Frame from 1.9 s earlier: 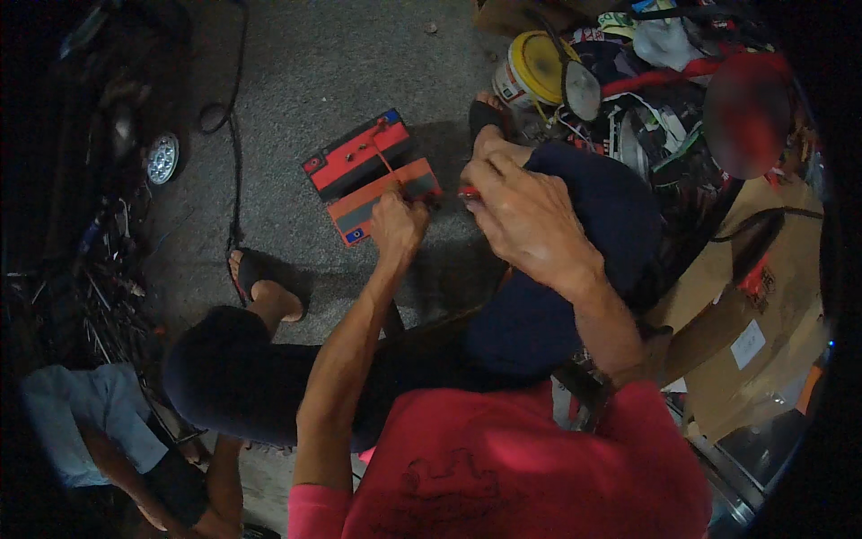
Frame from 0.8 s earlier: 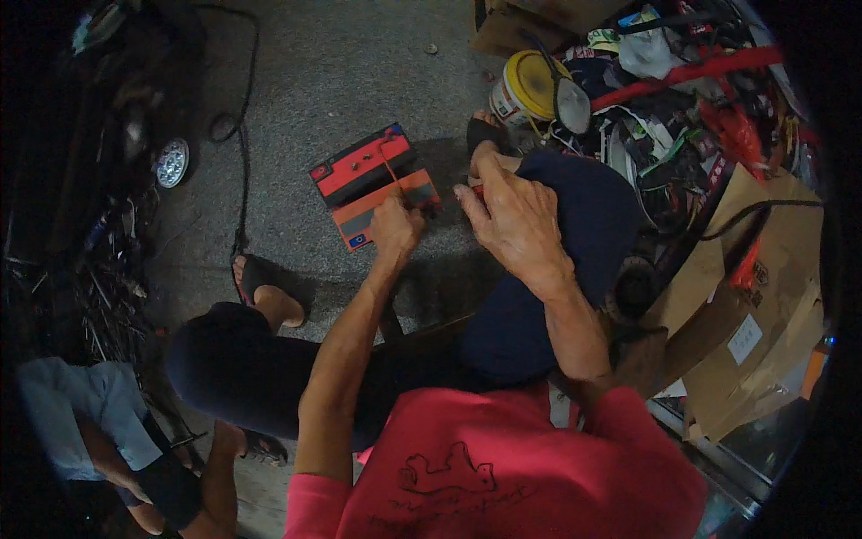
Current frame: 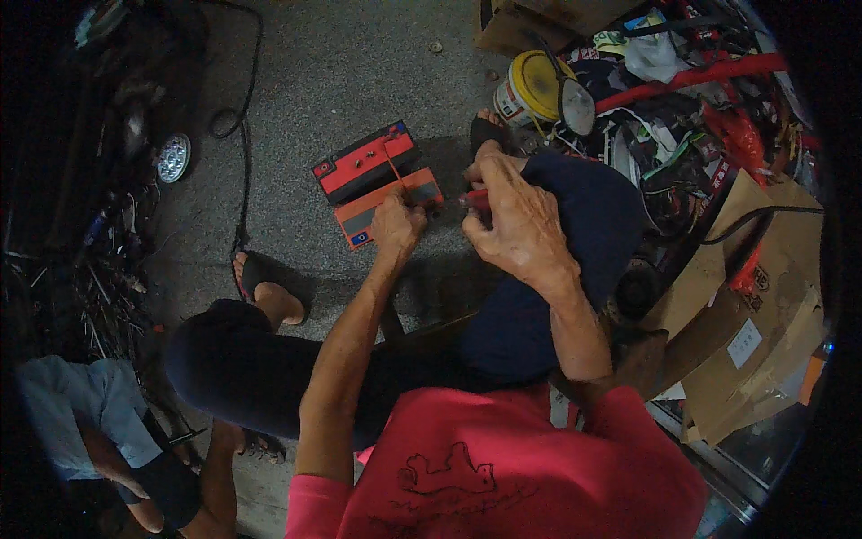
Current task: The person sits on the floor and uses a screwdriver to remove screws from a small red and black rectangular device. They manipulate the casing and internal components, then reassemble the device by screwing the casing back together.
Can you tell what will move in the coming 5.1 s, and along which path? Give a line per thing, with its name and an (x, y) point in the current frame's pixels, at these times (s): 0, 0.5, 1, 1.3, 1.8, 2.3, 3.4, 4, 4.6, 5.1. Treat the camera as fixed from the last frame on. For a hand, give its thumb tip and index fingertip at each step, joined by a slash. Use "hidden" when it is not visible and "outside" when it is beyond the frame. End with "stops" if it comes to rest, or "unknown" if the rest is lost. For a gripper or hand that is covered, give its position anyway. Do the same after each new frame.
red-handled screwdriver: (471, 199) (471, 198) (470, 198) (477, 197) (477, 196) (474, 195) (460, 203) (454, 207) stops
left hand: (417, 210)/(407, 200) (415, 209)/(408, 200) (416, 209)/(407, 199) (424, 206)/(407, 201) (423, 207)/(407, 204) (422, 208)/(408, 202) (425, 205)/(408, 202) (426, 205)/(407, 197) (423, 204)/(404, 177) (421, 205)/(413, 177)
right hand: (467, 201)/(482, 181) (465, 195)/(482, 180) (463, 201)/(483, 182) (467, 200)/(483, 184) (466, 202)/(484, 187) (463, 200)/(476, 182) (458, 209)/(465, 189) (454, 214)/(462, 197) (457, 225)/(453, 203) (460, 224)/(466, 210)

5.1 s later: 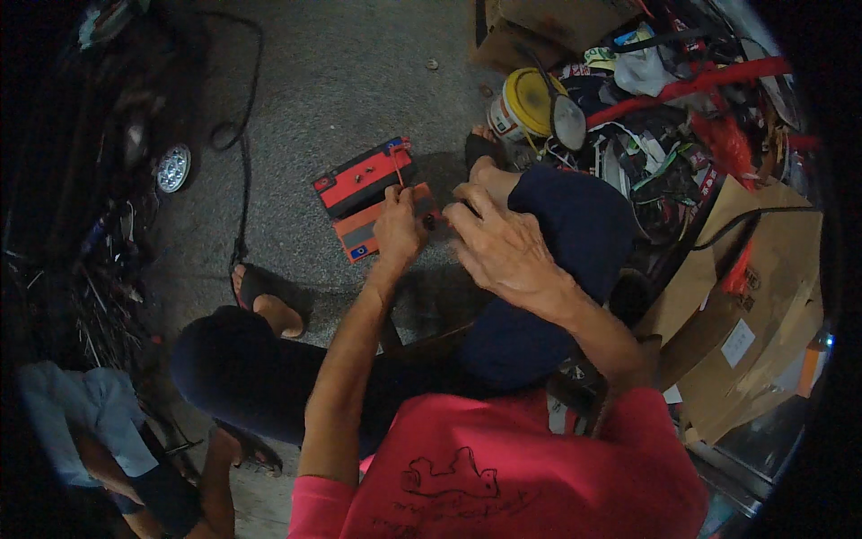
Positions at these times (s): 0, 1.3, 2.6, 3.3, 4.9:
left hand: (419, 219)/(410, 192) (420, 218)/(408, 192) (419, 220)/(410, 192) (416, 237)/(416, 210) (409, 200)/(406, 185)
right hand: (458, 236)/(464, 223) (454, 232)/(452, 206) (453, 230)/(456, 209) (464, 222)/(464, 206) (478, 224)/(472, 217)

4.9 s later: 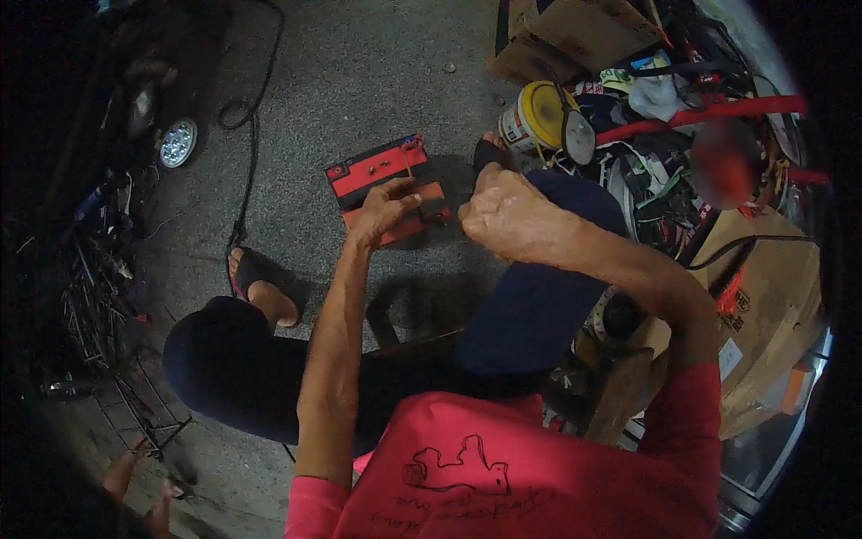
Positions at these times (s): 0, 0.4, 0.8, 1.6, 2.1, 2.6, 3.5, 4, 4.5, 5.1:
left hand: (420, 198)/(417, 182) (417, 195)/(414, 182) (396, 186)/(397, 181) (388, 225)/(379, 219) (390, 222)/(378, 216) (385, 228)/(378, 221) (357, 164)/(363, 148) (324, 211)/(327, 180) (277, 315)/(273, 306) (277, 314)/(273, 306)
right hand: (491, 227)/(485, 219) (488, 233)/(479, 230) (493, 234)/(496, 224) (498, 240)/(499, 225) (484, 235)/(493, 220) (457, 217)/(474, 209) (482, 139)/(491, 141) (478, 139)/(490, 140) (478, 153)/(490, 144) (467, 159)/(483, 147)

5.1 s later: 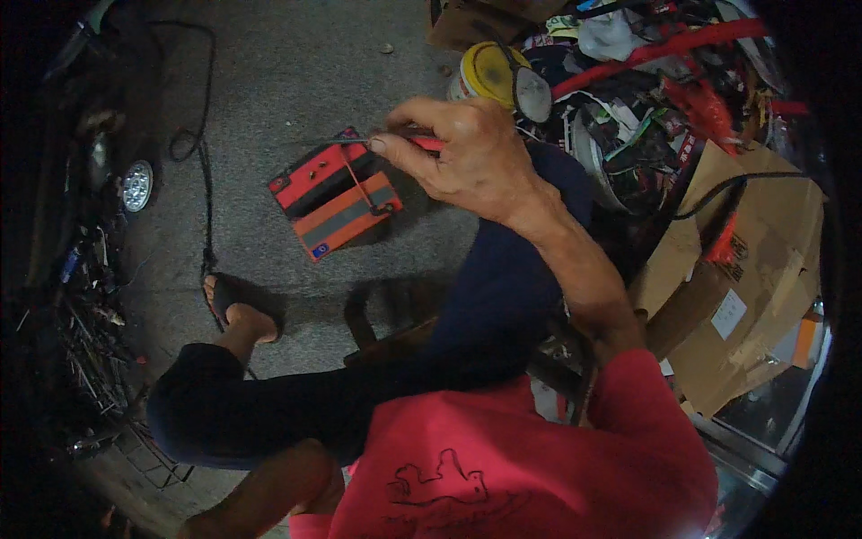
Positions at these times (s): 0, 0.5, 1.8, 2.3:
red-handled screwdriver: (373, 140) (376, 145) (376, 151) (368, 161)
left hand: (262, 330)/(258, 322) (263, 329)/(257, 321) (282, 184)/(279, 170) (265, 187)/(263, 173)
right hand: (380, 149)/(400, 131) (380, 153)/(403, 139) (390, 160)/(404, 138) (385, 168)/(400, 150)

